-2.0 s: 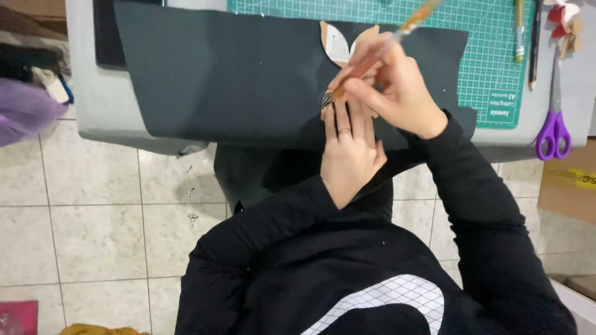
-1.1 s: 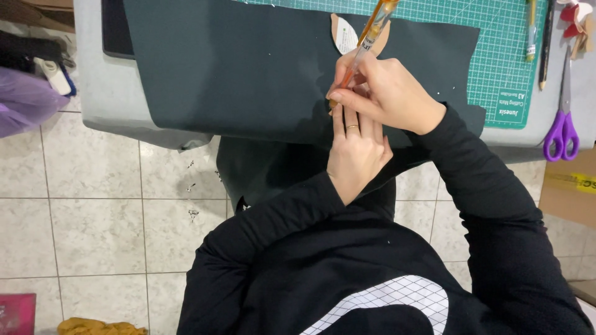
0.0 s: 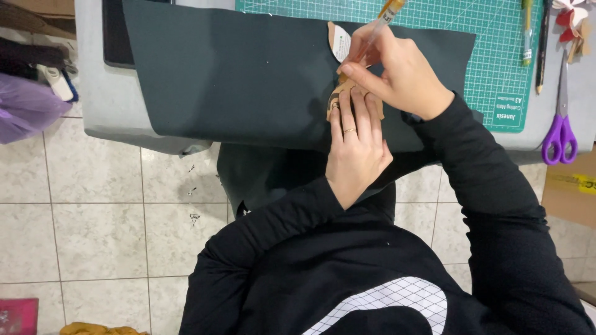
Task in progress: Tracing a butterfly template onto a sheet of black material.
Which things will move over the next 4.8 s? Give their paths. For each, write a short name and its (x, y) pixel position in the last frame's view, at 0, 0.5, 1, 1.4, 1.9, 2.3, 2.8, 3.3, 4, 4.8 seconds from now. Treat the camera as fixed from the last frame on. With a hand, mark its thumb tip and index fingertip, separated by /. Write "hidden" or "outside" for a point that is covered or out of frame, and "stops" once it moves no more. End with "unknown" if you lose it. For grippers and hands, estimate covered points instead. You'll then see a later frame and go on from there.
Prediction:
orange gel pen: (374, 32) (393, 31) (396, 29) (402, 29) (394, 51) (396, 45) (412, 33) (401, 39) (399, 29) (375, 7)
left hand: (381, 139)/(366, 95) (387, 130)/(364, 98) (344, 101)/(345, 50) (345, 103)/(343, 55) (344, 106)/(344, 54) (343, 105)/(343, 55) (343, 106)/(342, 54) (345, 104)/(343, 56) (348, 111)/(334, 45) (360, 115)/(345, 61)
right hand: (344, 70)/(360, 47) (355, 67)/(369, 42) (353, 69)/(369, 46) (361, 64)/(375, 44) (355, 67)/(369, 50) (354, 72)/(365, 60) (363, 63)/(376, 53) (357, 64)/(366, 55) (351, 58)/(360, 43) (339, 43)/(352, 34)

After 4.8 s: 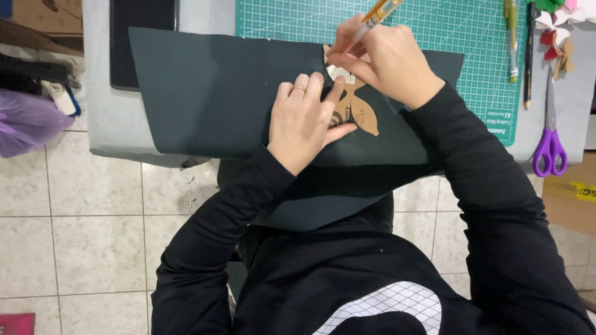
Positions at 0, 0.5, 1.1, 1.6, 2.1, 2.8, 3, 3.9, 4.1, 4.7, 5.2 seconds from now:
orange gel pen: (365, 28) (372, 40) (361, 13) (362, 14) (411, 20) (453, 17) (452, 20) (427, 31) (413, 37) (402, 36) (374, 12)
left hand: (354, 128)/(338, 78) (356, 131)/(336, 79) (354, 123)/(336, 80) (362, 119)/(338, 82) (358, 118)/(341, 94) (377, 125)/(362, 77) (377, 123)/(361, 76) (377, 123)/(360, 76) (378, 123)/(361, 75) (376, 123)/(361, 74) (373, 123)/(358, 75)
right hand: (333, 61)/(344, 52) (339, 76)/(352, 64) (332, 42)/(342, 33) (329, 42)/(341, 26) (381, 35)/(396, 29) (400, 33)/(419, 30) (399, 34)/(417, 31) (380, 43)/(395, 38) (370, 50)/(382, 46) (357, 59)/(369, 51) (331, 35)/(346, 28)

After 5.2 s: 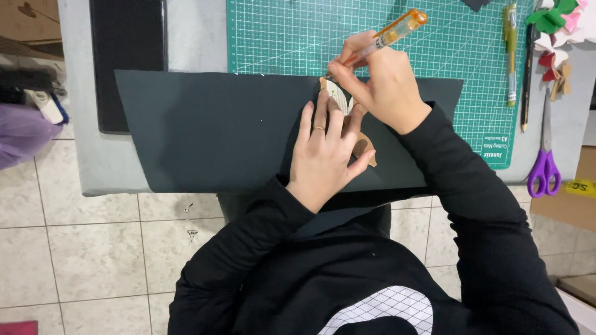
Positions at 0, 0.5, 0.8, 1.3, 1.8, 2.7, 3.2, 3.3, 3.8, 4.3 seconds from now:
orange gel pen: (374, 46) (382, 46) (403, 63) (418, 46) (435, 43) (437, 48) (444, 53) (443, 53) (439, 71) (547, 135)
left hand: (371, 152)/(357, 105) (371, 150)/(358, 105) (372, 152)/(359, 105) (370, 151)/(359, 109) (367, 151)/(362, 111) (366, 150)/(362, 109) (364, 150)/(363, 108) (363, 149)/(364, 109) (363, 148)/(365, 109) (356, 174)/(329, 137)
right hand: (330, 68)/(345, 61) (337, 69)/(351, 64) (355, 86)/(370, 81) (366, 76)/(388, 68) (390, 60)/(410, 55) (389, 65)/(408, 60) (396, 65)/(415, 63) (395, 67)/(415, 64) (392, 89)/(408, 85) (488, 118)/(508, 118)

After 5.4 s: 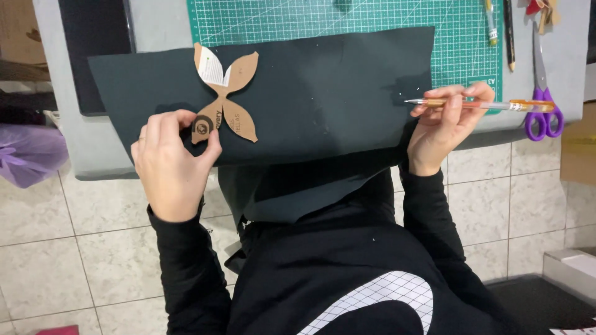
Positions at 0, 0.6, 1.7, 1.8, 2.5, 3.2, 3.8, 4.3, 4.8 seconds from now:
orange gel pen: (482, 105) (520, 116) (461, 126) (468, 124) (530, 93) (429, 147) (427, 148) (372, 104) (374, 95)
cardboard butterfly template: (223, 95) (232, 89) (232, 89) (232, 89) (232, 89) (292, 65) (306, 64) stops
sheet of black material: (275, 112) (277, 109) (286, 108) (288, 107) (345, 89) (340, 98) stops
left hand: (213, 135)/(192, 124) (176, 122)/(130, 103) (168, 119)/(122, 107) (170, 117)/(119, 100) (230, 76)/(178, 19) (328, 84)/(272, 62) (301, 76)/(305, 53) (287, 87)/(269, 61) (289, 85)/(269, 70)
right hand: (459, 92)/(464, 91) (539, 90)/(529, 81) (437, 111)/(455, 106) (445, 106)/(461, 103) (489, 86)/(517, 76) (401, 138)/(414, 128) (398, 139)/(411, 130) (336, 109)/(355, 86) (345, 87)/(358, 78)

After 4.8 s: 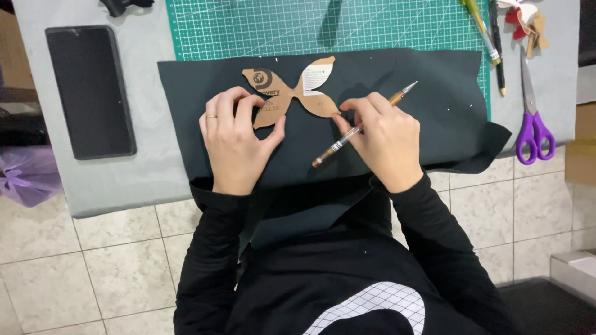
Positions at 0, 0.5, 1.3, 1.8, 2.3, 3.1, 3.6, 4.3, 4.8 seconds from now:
orange gel pen: (363, 125) (428, 109) (373, 119) (381, 110) (376, 106) (368, 94) (390, 9) (404, 28) (399, 34)
left hand: (280, 118)/(259, 106) (280, 115)/(260, 102) (276, 115)/(257, 99) (305, 121)/(270, 87) (340, 136)/(314, 90) (338, 116)/(312, 83) (333, 117)/(309, 85) stops
right hand: (334, 117)/(346, 109) (400, 93)/(409, 89) (341, 117)/(348, 103) (348, 109)/(354, 93) (347, 102)/(348, 85) (346, 96)/(336, 72) (360, 38)/(363, 25) (349, 44)/(366, 40) (345, 50)/(365, 44)

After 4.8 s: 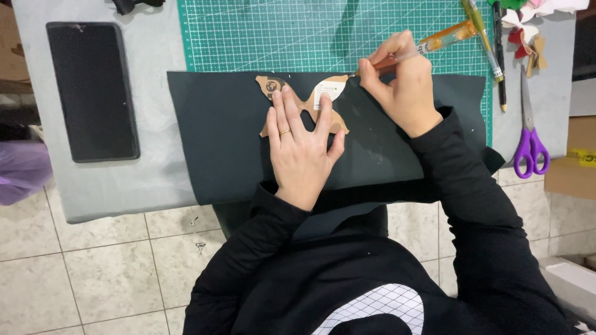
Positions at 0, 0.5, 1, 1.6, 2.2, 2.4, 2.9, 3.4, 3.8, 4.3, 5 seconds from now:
orange gel pen: (415, 50) (409, 51) (388, 43) (343, 59) (317, 31) (303, 28) (290, 32) (285, 31) (289, 30) (326, 29) (357, 31)
right hand: (361, 61)/(381, 57) (357, 60)/(375, 56) (339, 61)/(356, 55) (302, 87)/(317, 81) (277, 63)/(295, 57) (264, 59)/(280, 52) (249, 60)/(266, 49) (247, 62)/(263, 52) (250, 60)/(267, 47) (282, 61)/(300, 51) (321, 63)/(339, 49)

